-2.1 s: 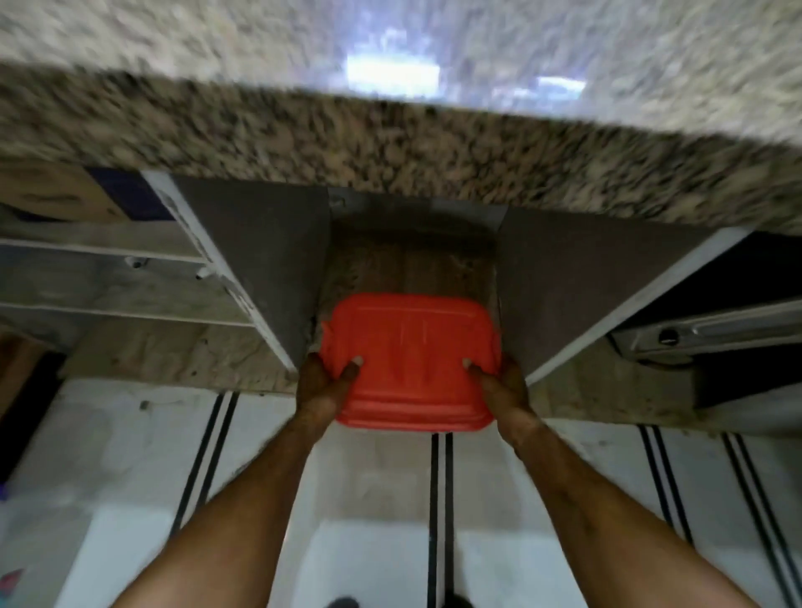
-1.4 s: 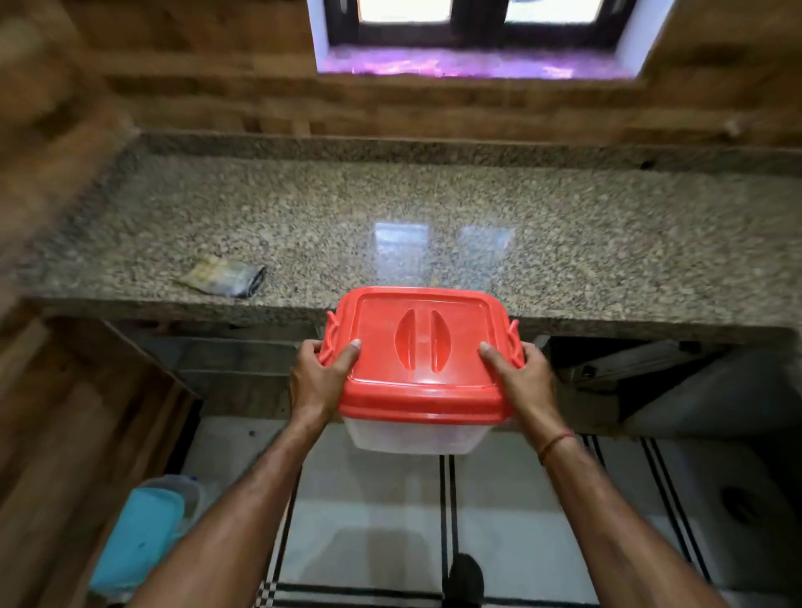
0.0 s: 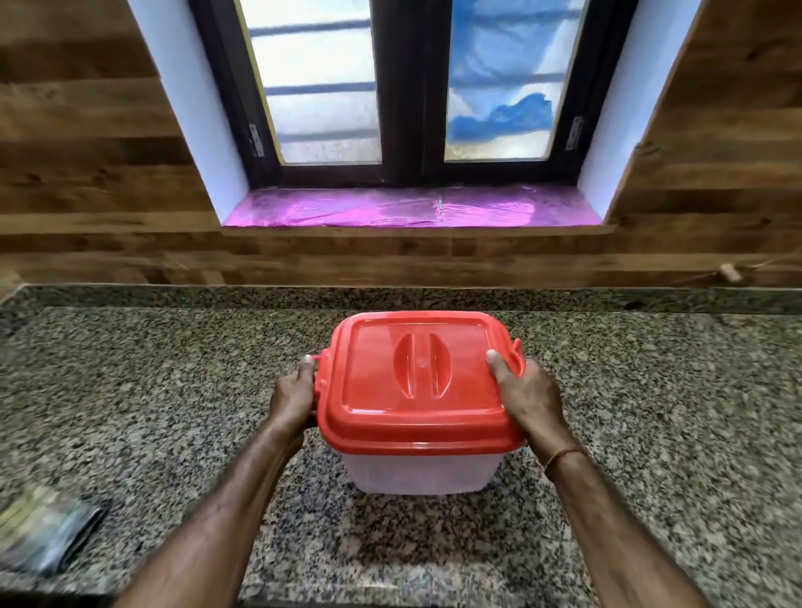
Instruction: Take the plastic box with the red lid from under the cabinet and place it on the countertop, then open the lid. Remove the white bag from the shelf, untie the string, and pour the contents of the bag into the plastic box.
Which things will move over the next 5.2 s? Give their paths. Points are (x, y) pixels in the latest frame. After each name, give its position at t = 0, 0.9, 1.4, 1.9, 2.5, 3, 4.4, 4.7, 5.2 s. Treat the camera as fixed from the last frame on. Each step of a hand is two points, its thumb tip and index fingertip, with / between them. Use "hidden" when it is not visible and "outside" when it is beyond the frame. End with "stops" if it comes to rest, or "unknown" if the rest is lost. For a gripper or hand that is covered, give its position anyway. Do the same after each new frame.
clear plastic box: (421, 461) (408, 463) (403, 386) stops
red plastic lid: (421, 376) (419, 377) (412, 366) (403, 343) (589, 329) (597, 420) (562, 439) stops
left hand: (308, 357)/(330, 381) (329, 338)/(318, 341) (357, 344)/(324, 338) (334, 328)/(306, 317) (486, 329)/(447, 314) (517, 373)/(494, 351) (126, 313)/(81, 284) outside outside
right hand: (499, 349)/(510, 368) (490, 347)/(512, 359) (475, 352)/(504, 355) (473, 331)/(516, 317) (669, 353)/(698, 345) (656, 420)/(673, 415) (262, 247)/(279, 242) outside/(1, 145) outside

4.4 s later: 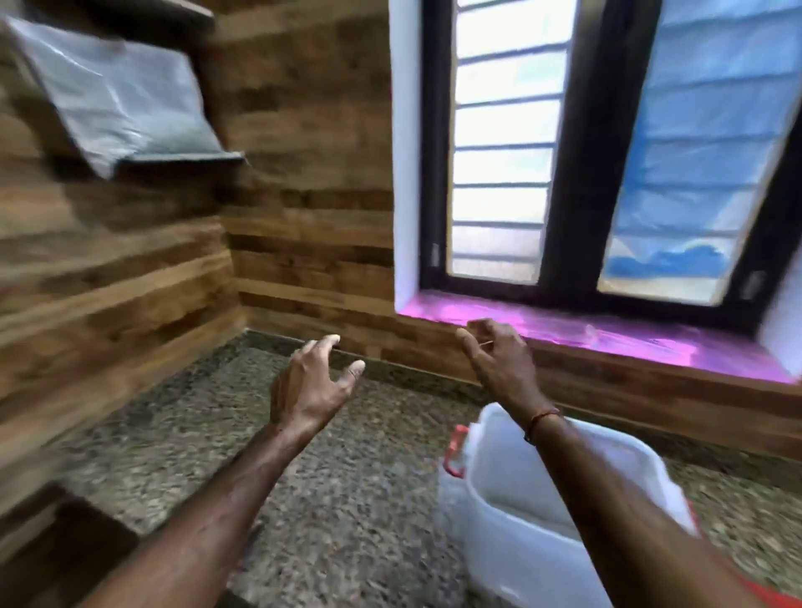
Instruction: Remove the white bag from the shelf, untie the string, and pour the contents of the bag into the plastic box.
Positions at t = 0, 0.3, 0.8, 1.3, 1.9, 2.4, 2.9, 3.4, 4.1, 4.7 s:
white zippered bag: (125, 100) (125, 100) (125, 100) (127, 122) (129, 100) (233, 187) (324, 406) (353, 475) (350, 454) (351, 457)
left hand: (362, 361)/(336, 335) (222, 266)/(203, 246) (84, 102)/(59, 83) (53, 26)/(25, 12) outside (157, 90)/(142, 99) (278, 348)/(258, 358) (304, 454)/(287, 460) (264, 404)/(269, 413) (284, 472)/(266, 480)
right hand: (457, 333)/(464, 332) (310, 244)/(324, 247) (157, 101)/(172, 109) (124, 50)/(112, 31) (146, 30)/(148, 24) (247, 115)/(255, 112) (357, 341)/(357, 339) (380, 413)/(375, 411) (262, 470)/(273, 474) (269, 459)/(272, 467)

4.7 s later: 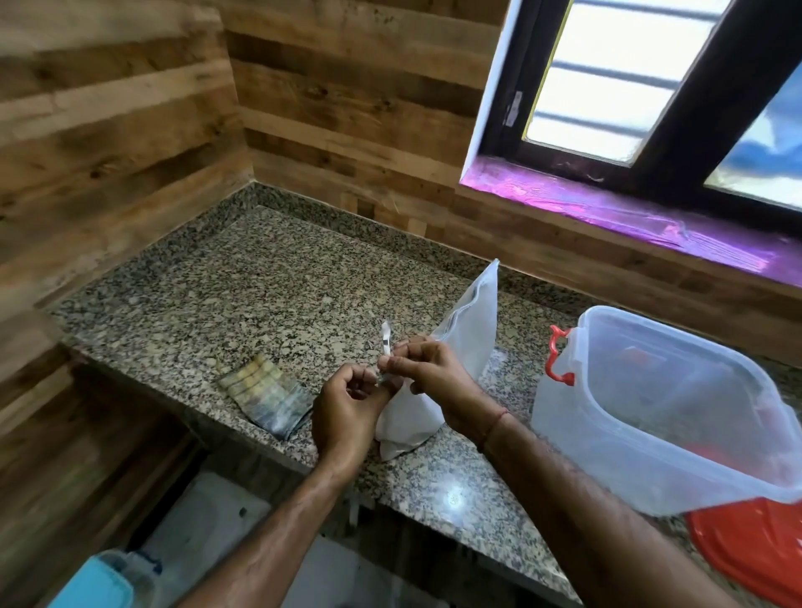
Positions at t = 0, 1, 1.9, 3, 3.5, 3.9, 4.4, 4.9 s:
white zippered bag: (451, 357) (458, 367) (455, 366) (447, 380) (444, 396) (486, 348) (554, 268) (706, 292)
left hand: (400, 375)/(373, 380) (431, 352)/(417, 356) (417, 373)/(414, 409) (414, 387)/(405, 407) (428, 436)/(407, 410) unknown
right hand: (381, 360)/(389, 369) (501, 266)/(508, 270) (492, 290)/(497, 290) (460, 297)/(484, 302) unknown

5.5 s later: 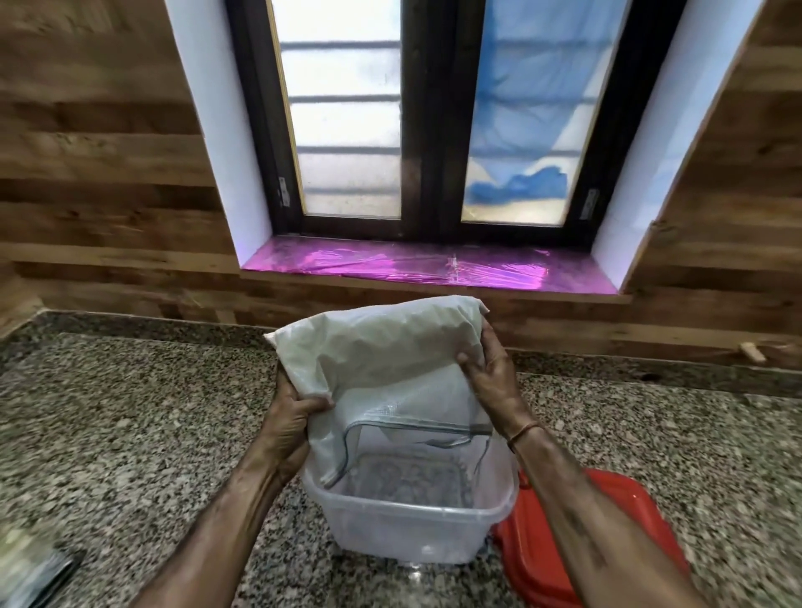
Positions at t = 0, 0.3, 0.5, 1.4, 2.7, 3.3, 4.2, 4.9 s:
white zippered bag: (391, 376) (394, 388) (399, 389) (399, 408) (413, 407) (400, 391) (400, 398) (412, 407)
left hand: (336, 409)/(313, 351) (345, 415)/(314, 356) (353, 395)/(329, 356) (325, 374)/(317, 373) (388, 344)/(375, 352) (350, 327)/(351, 346) (346, 335)/(345, 356) (416, 310)/(412, 325)
right hand: (455, 355)/(470, 313) (470, 332)/(475, 320) (476, 330)/(479, 329) (483, 352)/(487, 336) (502, 304)/(487, 308) (473, 392)/(490, 397) (473, 313)/(476, 314) (439, 326)/(435, 284)

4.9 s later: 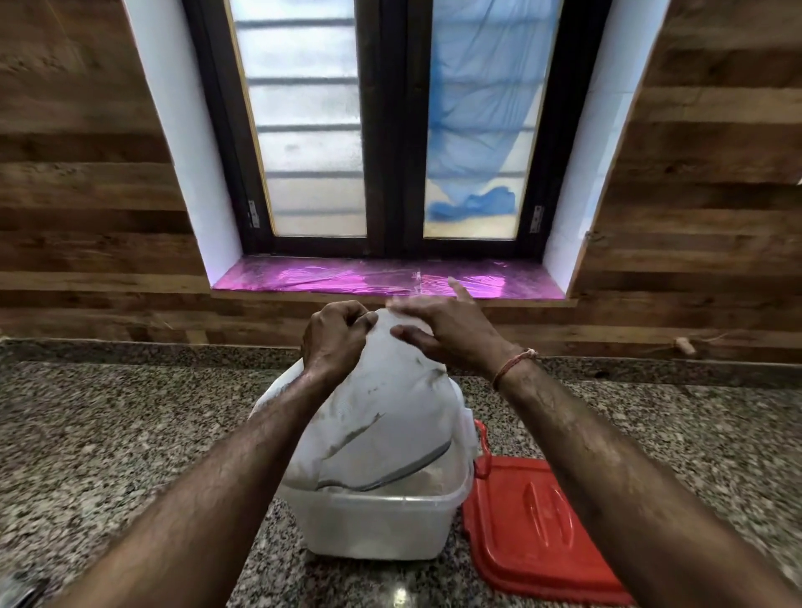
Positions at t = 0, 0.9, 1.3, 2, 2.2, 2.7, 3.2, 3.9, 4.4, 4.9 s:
white zippered bag: (373, 404) (370, 417) (372, 408) (373, 403) (373, 405) (375, 374) (379, 376) (386, 378) (382, 389) (372, 414)
left hand: (374, 315)/(371, 329) (364, 356)/(351, 359) (345, 351)/(336, 347) (308, 404)/(302, 383) (310, 392)/(305, 386) (308, 437)/(297, 441) (322, 417)/(322, 417) (344, 474)/(333, 456) (322, 367)/(292, 350) (312, 341)/(309, 346)
right hand: (394, 328)/(390, 292) (393, 355)/(401, 339) (361, 354)/(382, 355) (358, 335)/(362, 336) (320, 345)/(327, 344) (366, 296)/(373, 310) (366, 305)/(378, 315) (387, 290)/(393, 301) (360, 313)/(367, 318) (348, 346)/(357, 336)

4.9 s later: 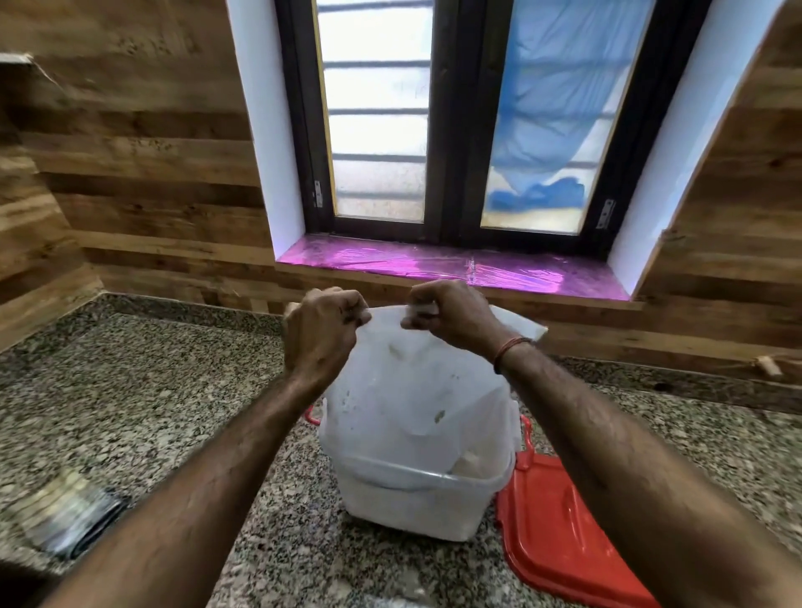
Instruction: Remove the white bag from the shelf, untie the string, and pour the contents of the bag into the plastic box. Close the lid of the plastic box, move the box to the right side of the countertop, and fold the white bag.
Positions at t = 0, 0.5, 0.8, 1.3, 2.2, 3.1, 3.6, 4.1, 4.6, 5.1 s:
white zippered bag: (420, 389) (409, 383) (403, 365) (399, 352) (385, 336) (256, 349) (265, 461) (255, 468) (232, 451) (232, 451)
left hand: (369, 313)/(366, 317) (388, 317)/(384, 311) (364, 307)/(358, 313) (352, 296)/(348, 304) (329, 279)/(329, 284) (168, 337)/(178, 338) (195, 449)/(183, 416) (218, 411)/(204, 386) (356, 357)/(344, 332) (544, 432)/(508, 414)
right hand: (402, 321)/(411, 313) (457, 313)/(467, 309) (480, 299)/(486, 299) (472, 335)/(466, 326) (469, 353)/(469, 345) (278, 314)/(276, 304) (265, 418)/(303, 379) (245, 409)/(274, 383) (399, 355)/(410, 340) (595, 493)/(640, 488)

